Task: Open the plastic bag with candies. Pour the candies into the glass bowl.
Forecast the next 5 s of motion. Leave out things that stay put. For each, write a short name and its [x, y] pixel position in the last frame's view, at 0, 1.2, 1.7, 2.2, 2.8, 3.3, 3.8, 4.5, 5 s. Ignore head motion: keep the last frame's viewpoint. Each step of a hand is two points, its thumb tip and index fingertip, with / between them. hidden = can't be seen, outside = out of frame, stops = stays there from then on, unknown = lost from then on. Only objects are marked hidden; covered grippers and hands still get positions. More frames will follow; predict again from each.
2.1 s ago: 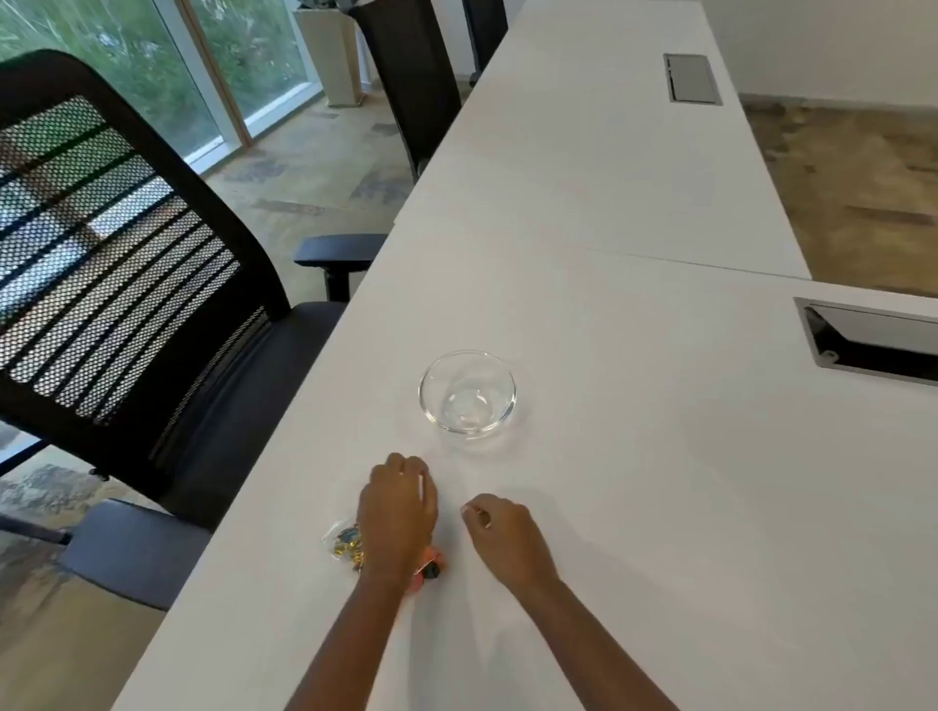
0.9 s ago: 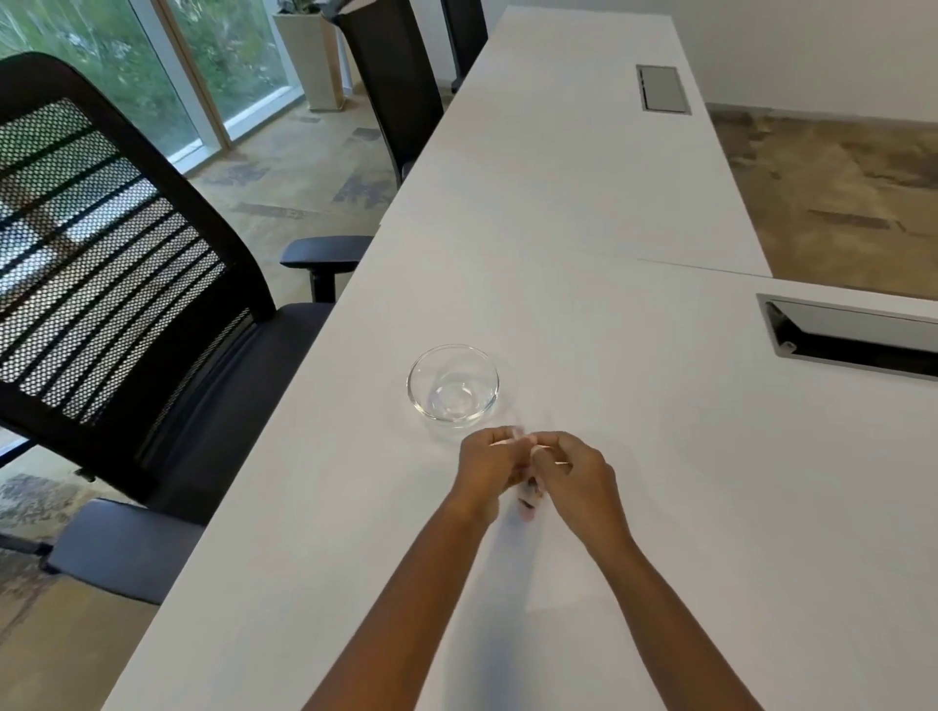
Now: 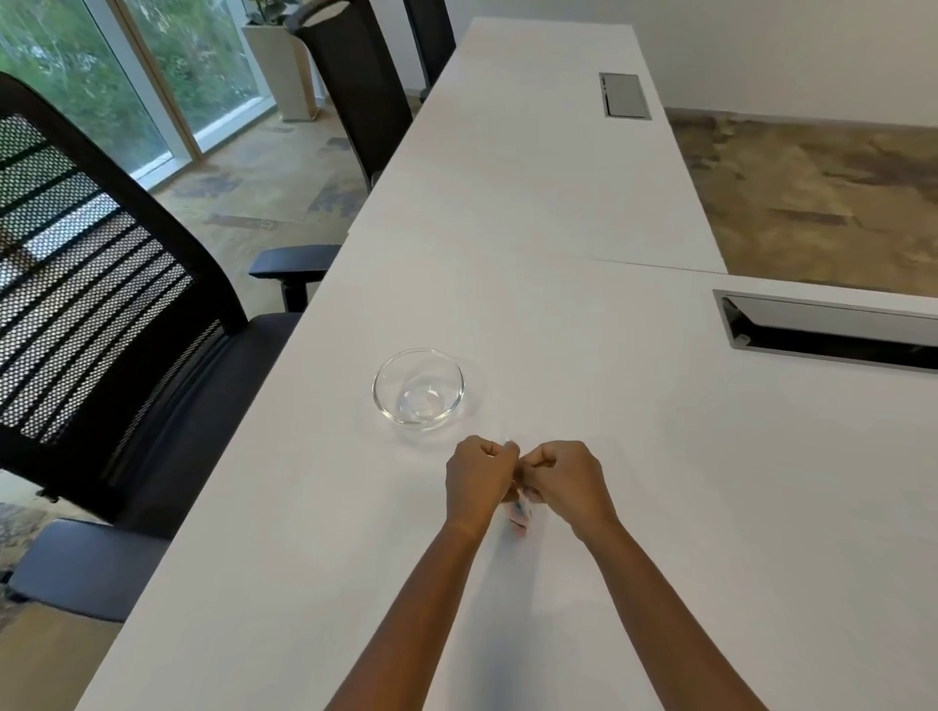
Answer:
clear plastic bag: [519, 498] [523, 471] [529, 470] [533, 462] [544, 443] [561, 419] [501, 377] [430, 370] [417, 341]
colorful wrapped candies: [519, 516] [522, 487] [527, 485] [532, 448] [537, 447] [558, 421] [510, 381] [431, 378] [419, 399]
left hand: [509, 448]/[509, 473] [518, 428]/[521, 436] [515, 429]/[523, 434] [513, 442]/[519, 448] [520, 396]/[529, 407] [546, 375]/[550, 379] [374, 385]/[360, 381] [374, 392]/[388, 399] [371, 391]/[379, 394]
right hand: [516, 470]/[517, 484] [529, 434]/[522, 433] [526, 437]/[535, 439] [551, 449]/[541, 453] [600, 420]/[564, 437] [591, 400]/[566, 388] [526, 353]/[519, 364] [437, 334]/[432, 328] [402, 320]/[410, 303]

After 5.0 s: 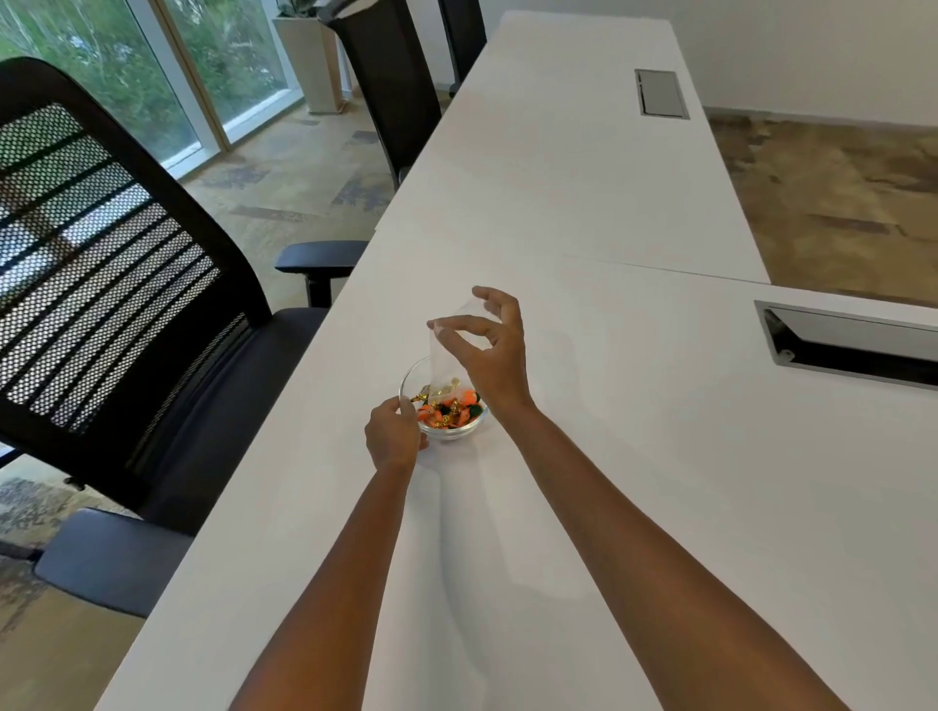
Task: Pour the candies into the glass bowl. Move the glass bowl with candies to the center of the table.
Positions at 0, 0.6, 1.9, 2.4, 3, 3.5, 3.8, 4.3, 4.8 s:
clear plastic bag: [456, 352] [471, 364] [456, 442] [422, 485] [414, 506] [411, 522] stops
glass bowl: [444, 399] [448, 398] [448, 398] [448, 398] [448, 398] [448, 398] [448, 398] [446, 397] [500, 363]
colorful wrapped candies: [447, 409] [447, 409] [447, 409] [447, 409] [447, 409] [447, 409] [447, 409] [447, 405] [500, 375]
left hand: [398, 396]/[405, 398] [441, 381]/[427, 362] [405, 408]/[417, 421] [409, 443]/[414, 459] [408, 468]/[402, 443] [383, 429]/[361, 406] [392, 400]/[369, 384] [398, 391]/[415, 392] [449, 351]/[460, 340]
right hand: [436, 326]/[446, 309] [502, 324]/[502, 327] [503, 441]/[496, 446] [496, 471]/[491, 472] [456, 524]/[453, 489] [488, 466]/[487, 451] [493, 402]/[497, 390] [483, 397]/[459, 399] [544, 366]/[529, 356]

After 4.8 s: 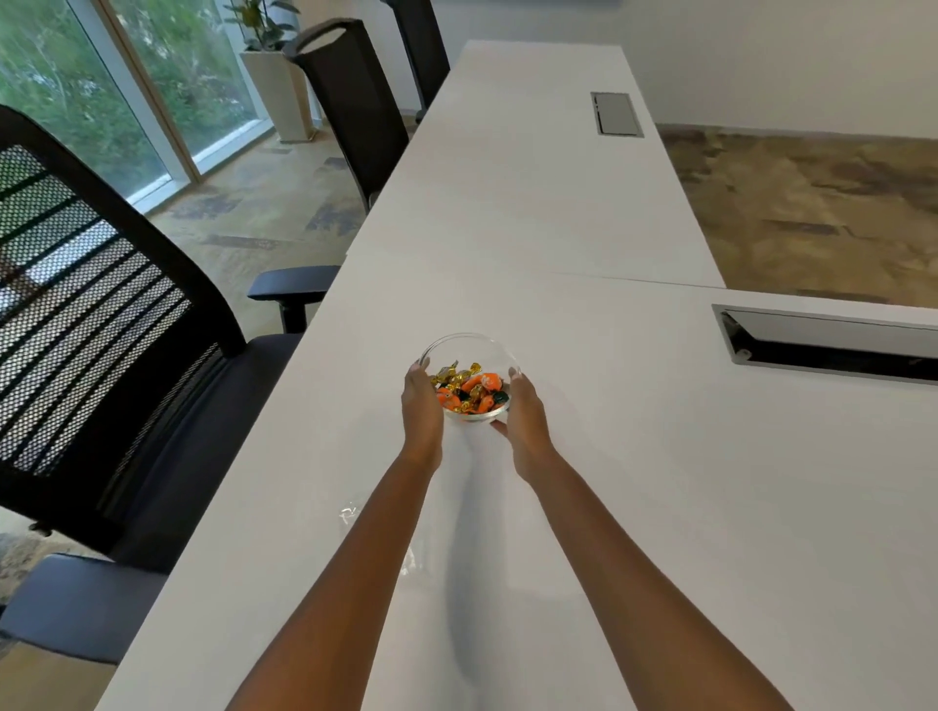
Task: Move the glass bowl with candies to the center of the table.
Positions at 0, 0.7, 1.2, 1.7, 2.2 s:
glass bowl: [469, 378] [602, 397] [601, 435] [595, 451] [594, 454]
colorful wrapped candies: [469, 390] [603, 405] [602, 445] [594, 463] [593, 464]
left hand: [419, 369]/[431, 358] [553, 375]/[566, 362] [560, 420]/[567, 405] [551, 436]/[561, 420] [538, 443]/[541, 426]
right hand: [512, 378]/[498, 370] [646, 390]/[635, 374] [646, 428]/[633, 410] [639, 445]/[624, 426] [657, 453]/[642, 434]

